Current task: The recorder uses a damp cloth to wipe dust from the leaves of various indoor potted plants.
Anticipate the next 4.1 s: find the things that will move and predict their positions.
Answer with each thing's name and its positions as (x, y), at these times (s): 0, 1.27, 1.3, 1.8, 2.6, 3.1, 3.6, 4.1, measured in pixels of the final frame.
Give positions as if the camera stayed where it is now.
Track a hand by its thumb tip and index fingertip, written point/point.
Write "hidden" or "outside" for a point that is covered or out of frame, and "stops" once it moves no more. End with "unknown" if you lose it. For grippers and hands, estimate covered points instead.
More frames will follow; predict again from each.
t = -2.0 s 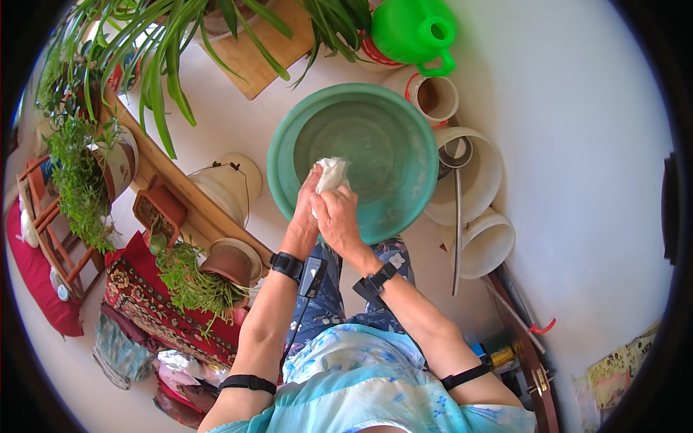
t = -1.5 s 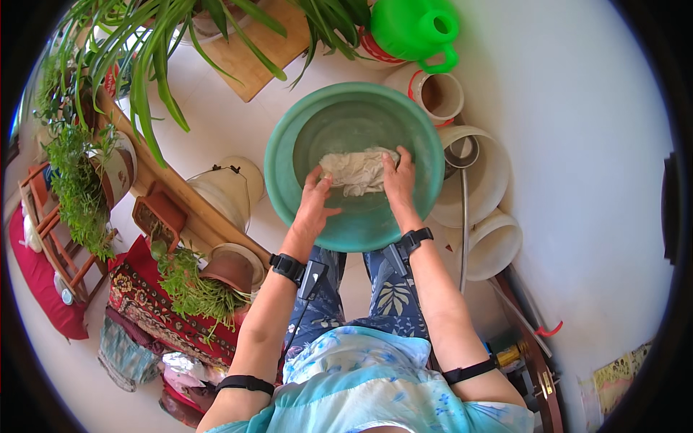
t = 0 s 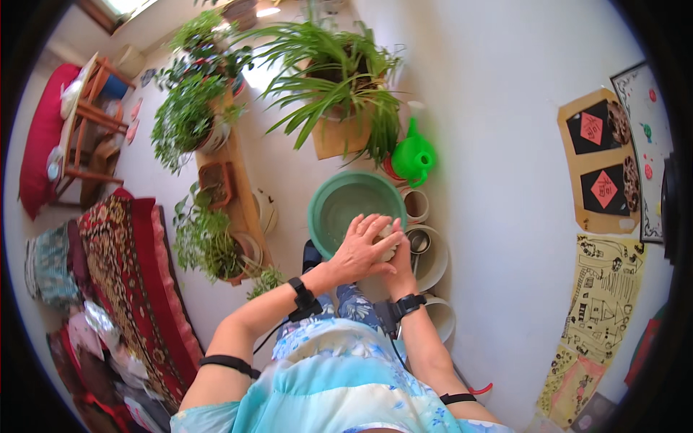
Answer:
white cloth: (386, 240) hidden hidden hidden (395, 201) (399, 201) (403, 200) (407, 200)
left hand: (396, 267)/(398, 233) (395, 200)/(391, 200) (393, 200)/(389, 200) (415, 235)/(430, 201) (397, 185)/(391, 183) (412, 220)/(411, 196) (408, 206)/(401, 201) (407, 207)/(402, 189)
right hand: (401, 222)/(380, 221) (393, 195)/(380, 196) (394, 196)/(378, 197) (425, 187)/(401, 179) (417, 182)/(389, 182) (413, 178)/(396, 178) (409, 178)/(393, 182) (416, 173)/(390, 176)

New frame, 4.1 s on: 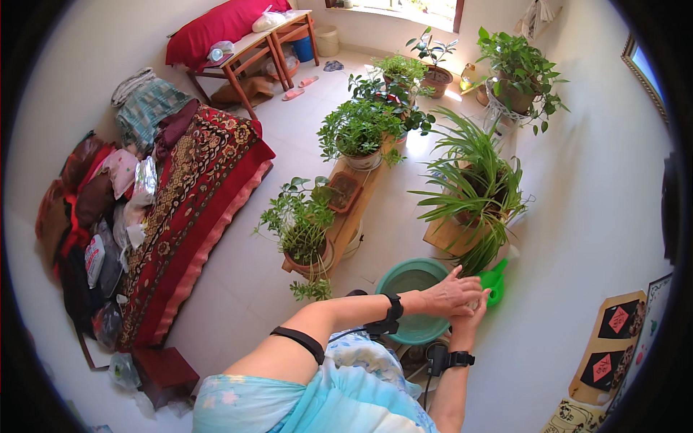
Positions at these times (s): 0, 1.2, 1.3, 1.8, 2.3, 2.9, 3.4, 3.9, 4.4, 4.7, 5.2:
white cloth: (472, 304) (386, 297) (351, 289) (211, 243) (200, 195) (222, 124) (260, 104) (311, 98) (329, 108) (333, 107) (352, 110)
left hand: (472, 306)/(477, 293) (353, 282)/(355, 277) (318, 280)/(322, 268) (193, 238)/(194, 243) (181, 177)/(184, 181) (216, 112)/(217, 116) (260, 95)/(267, 99) (313, 87)/(316, 92) (354, 96)/(359, 103) (362, 98)/(366, 106) (362, 109)/(363, 117)
right hand: (488, 291)/(471, 281) (426, 289)/(402, 285) (397, 277)/(372, 275) (232, 212)/(224, 226) (225, 167)/(228, 181) (232, 120)/(233, 123) (268, 96)/(271, 99) (309, 95)/(318, 99) (330, 104)/(336, 115) (335, 104)/(341, 115) (355, 107)/(360, 117)

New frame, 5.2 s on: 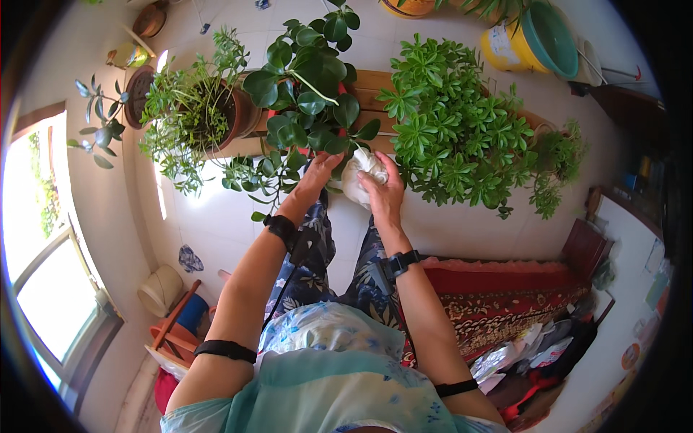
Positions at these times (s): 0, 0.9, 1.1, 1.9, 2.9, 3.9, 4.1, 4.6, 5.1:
white cloth: (364, 176) (356, 187) (358, 196) (333, 185) (270, 159) (265, 103) (260, 132) (271, 125) (347, 143)
left hand: (334, 159)/(340, 154) (333, 146)/(340, 142) (330, 146)/(339, 140) (270, 174)/(286, 161) (255, 115)/(287, 123) (233, 81)/(269, 84) (215, 79)/(251, 77) (242, 94)/(278, 105) (256, 124)/(278, 127)
right hand: (358, 173)/(371, 154) (357, 182)/(365, 174) (355, 194)/(364, 181) (328, 183)/(335, 168) (270, 156)/(285, 139) (259, 107)/(269, 88) (262, 129)/(272, 114) (267, 114)/(276, 109) (340, 133)/(348, 122)

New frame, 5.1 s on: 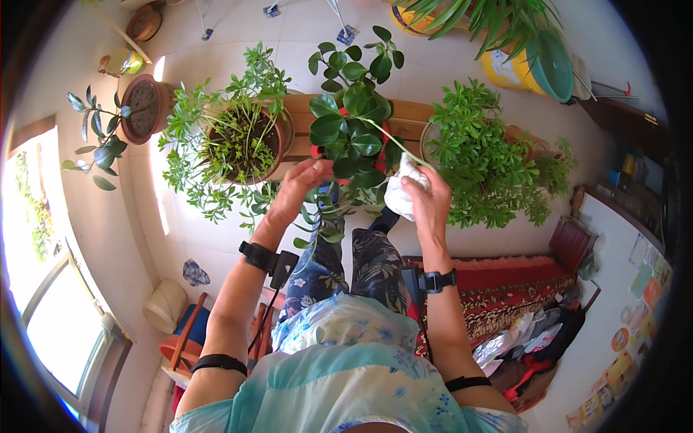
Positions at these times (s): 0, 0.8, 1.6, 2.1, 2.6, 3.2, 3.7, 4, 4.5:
white cloth: (406, 187) (426, 170) (394, 170) (413, 113) (390, 103) (397, 120) (397, 122) (376, 103) (399, 116)
left hand: (314, 162)/(329, 161) (371, 172)/(372, 149) (383, 144)/(389, 150) (379, 131)/(363, 122) (356, 116)/(359, 114) (343, 118)/(354, 118) (353, 111)/(352, 108) (351, 109)/(350, 104) (333, 113)/(341, 110)
right hand: (401, 179)/(405, 167) (429, 166)/(438, 158) (395, 160)/(400, 157) (415, 107)/(420, 99) (390, 110)/(398, 88) (396, 127)/(400, 114) (397, 128)/(400, 114) (378, 124)/(371, 104) (403, 135)/(398, 115)

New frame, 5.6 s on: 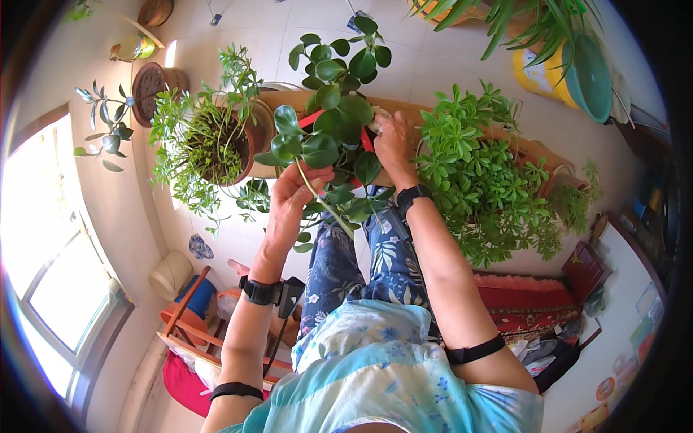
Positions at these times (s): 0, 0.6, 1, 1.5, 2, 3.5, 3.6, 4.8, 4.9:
white cloth: (379, 118) (331, 136) (354, 138) (372, 176) (392, 226) (363, 206) (361, 208) (389, 258) (386, 255)
left hand: (317, 179)/(321, 162) (288, 165)/(293, 141) (277, 180)/(286, 164) (283, 181)/(295, 174) (301, 219)/(311, 214) (329, 210)/(333, 211) (331, 213)/(334, 211) (329, 210)/(323, 194) (333, 210)/(329, 194)
right hand: (385, 131)/(376, 116) (341, 150)/(334, 137) (362, 146)/(356, 136) (339, 165)/(335, 162) (394, 236)/(403, 218) (361, 200)/(364, 188) (360, 203)/(361, 192) (395, 254)/(394, 243) (392, 252)/(392, 242)

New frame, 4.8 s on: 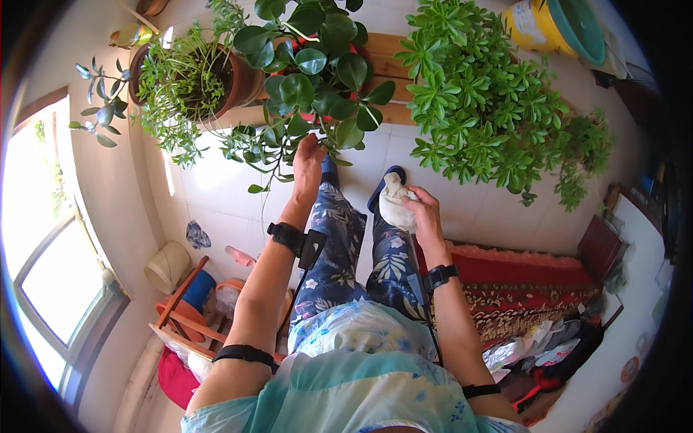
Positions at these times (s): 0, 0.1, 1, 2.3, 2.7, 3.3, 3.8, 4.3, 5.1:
white cloth: (396, 202) (393, 200) (339, 190) (385, 214) (426, 202) (362, 190) (331, 130) (338, 98) (306, 110)
left hand: (323, 147)/(317, 133) (328, 149)/(324, 134) (328, 146)/(340, 145) (364, 160)/(365, 157) (414, 177)/(417, 167) (334, 160)/(353, 145) (303, 70)/(321, 84) (248, 72)/(284, 80) (269, 71)/(312, 90)
right hand: (404, 196)/(401, 185) (400, 195)/(398, 184) (346, 195)/(341, 182) (391, 210)/(387, 199) (449, 196)/(439, 179) (373, 183)/(361, 152) (329, 107)/(334, 110) (330, 85)/(342, 84) (299, 97)/(305, 95)

